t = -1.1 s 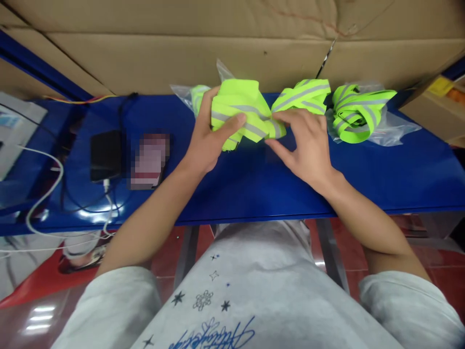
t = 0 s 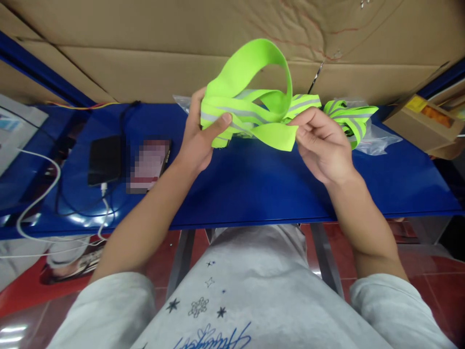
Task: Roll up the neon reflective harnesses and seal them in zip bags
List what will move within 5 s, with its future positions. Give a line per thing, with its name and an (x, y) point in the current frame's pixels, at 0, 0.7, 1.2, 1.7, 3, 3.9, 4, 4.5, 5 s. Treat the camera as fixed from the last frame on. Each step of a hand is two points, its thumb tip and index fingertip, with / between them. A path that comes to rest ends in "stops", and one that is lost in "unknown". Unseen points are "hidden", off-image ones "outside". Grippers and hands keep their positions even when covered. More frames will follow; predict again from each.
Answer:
neon reflective harness: (246, 107) (250, 133) (243, 130) (245, 133) (261, 170) (262, 156) stops
clear zip bag: (373, 136) (373, 136) (373, 136) (373, 136) (373, 136) (373, 136) (371, 133) (361, 123) (338, 104)
left hand: (231, 116)/(217, 88) (257, 151)/(247, 112) (246, 138)/(243, 114) (234, 132)/(244, 128) (282, 190)/(283, 167) (273, 155)/(265, 150) (271, 153)/(263, 148) stops
right hand: (294, 126)/(279, 126) (246, 171)/(251, 112) (251, 154)/(256, 128) (255, 153)/(259, 124) (277, 145)/(257, 135) (291, 120)/(284, 112) (363, 107)/(347, 107) (372, 121)/(378, 122) unknown

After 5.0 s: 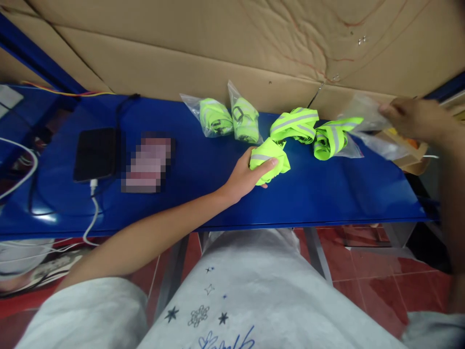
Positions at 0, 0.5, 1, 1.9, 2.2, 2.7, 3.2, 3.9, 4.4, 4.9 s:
neon reflective harness: (270, 161) (280, 168) (269, 153) (273, 164) (273, 170) (268, 155) (262, 151) (261, 152) (271, 147) (281, 150)
clear zip bag: (338, 122) (312, 91) (290, 115) (296, 127) (296, 126) (307, 101) (297, 106) (286, 116) (289, 112) (273, 150)
left hand: (281, 159)/(270, 156) (289, 175)/(282, 154) (277, 154)/(271, 150) (283, 167)/(276, 161) (287, 176)/(274, 165) (276, 150)/(270, 146) (273, 145)/(256, 148) (269, 143)/(253, 148) (275, 148)/(267, 147) (279, 181)/(272, 138)

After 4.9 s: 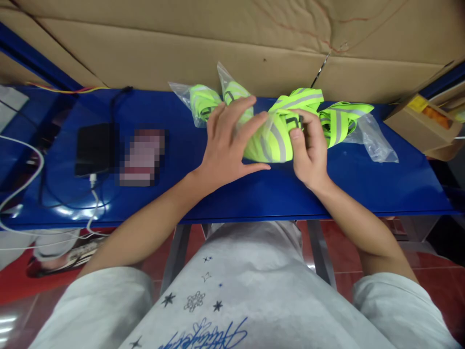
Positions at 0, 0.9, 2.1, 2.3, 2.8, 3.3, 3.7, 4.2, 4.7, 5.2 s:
neon reflective harness: (270, 137) (260, 140) (250, 184) (242, 186) (243, 190) (236, 188) (238, 184) (237, 184) (240, 188) (244, 190)
clear zip bag: (260, 137) (255, 139) (250, 179) (245, 177) (247, 179) (241, 177) (240, 173) (240, 172) (243, 175) (246, 178)
left hand: (271, 172)/(261, 123) (271, 168)/(260, 112) (252, 146)/(259, 150) (254, 157)/(249, 150) (255, 153)/(258, 149) (250, 141)/(253, 158) (240, 131)/(250, 137) (234, 128)/(248, 132) (240, 132)/(251, 136) (244, 135)/(255, 137)
right hand: (292, 134)/(287, 114) (264, 163)/(262, 129) (268, 154)/(268, 156) (283, 138)/(291, 148) (268, 157)/(268, 159) (270, 161)/(265, 151) (270, 159)/(273, 158) (268, 159)/(270, 158) (264, 159)/(270, 160) (260, 157)/(267, 158)

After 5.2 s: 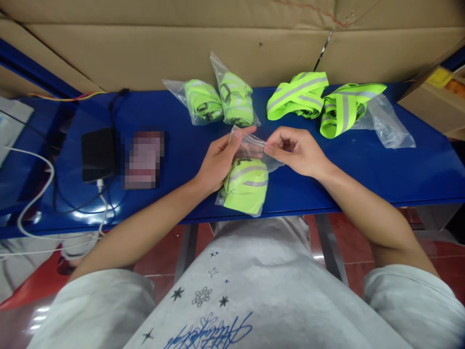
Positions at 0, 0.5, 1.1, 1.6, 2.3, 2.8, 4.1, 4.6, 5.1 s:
neon reflective harness: (246, 186) (250, 192) (252, 204) (250, 208) (192, 75) (188, 78) (199, 79) stops
clear zip bag: (248, 174) (252, 180) (257, 191) (254, 197) (185, 64) (182, 70) (197, 71) stops
left hand: (243, 129)/(255, 129) (266, 164)/(264, 134) (272, 182)/(277, 150) (272, 185)/(279, 153) (191, 58)/(173, 54) (195, 81)/(170, 59) (205, 99)/(184, 70) (198, 107)/(183, 75) unknown
right hand: (261, 151)/(269, 151) (260, 152)/(267, 152) (259, 149)/(266, 153) (258, 150)/(262, 154) (290, 109)/(279, 125) (256, 153)/(254, 165) (259, 164)/(257, 175) (262, 153)/(259, 166) (277, 128)/(294, 157)

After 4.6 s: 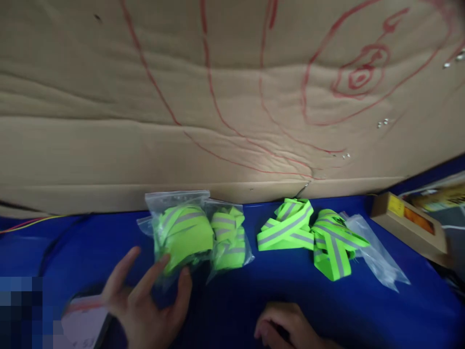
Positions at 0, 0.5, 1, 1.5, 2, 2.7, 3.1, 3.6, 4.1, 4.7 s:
neon reflective harness: (288, 227) (288, 227) (288, 227) (304, 230) (284, 271) (284, 290) (273, 291) (281, 306) (271, 318) (281, 316)
right hand: (259, 329)/(254, 341) (281, 323)/(302, 342) (294, 271)/(284, 253) (325, 227)/(317, 220) (309, 265)/(324, 243) (270, 325)/(265, 297) (281, 337)/(276, 289) outside (294, 348)/(286, 340) (315, 309)/(324, 294)

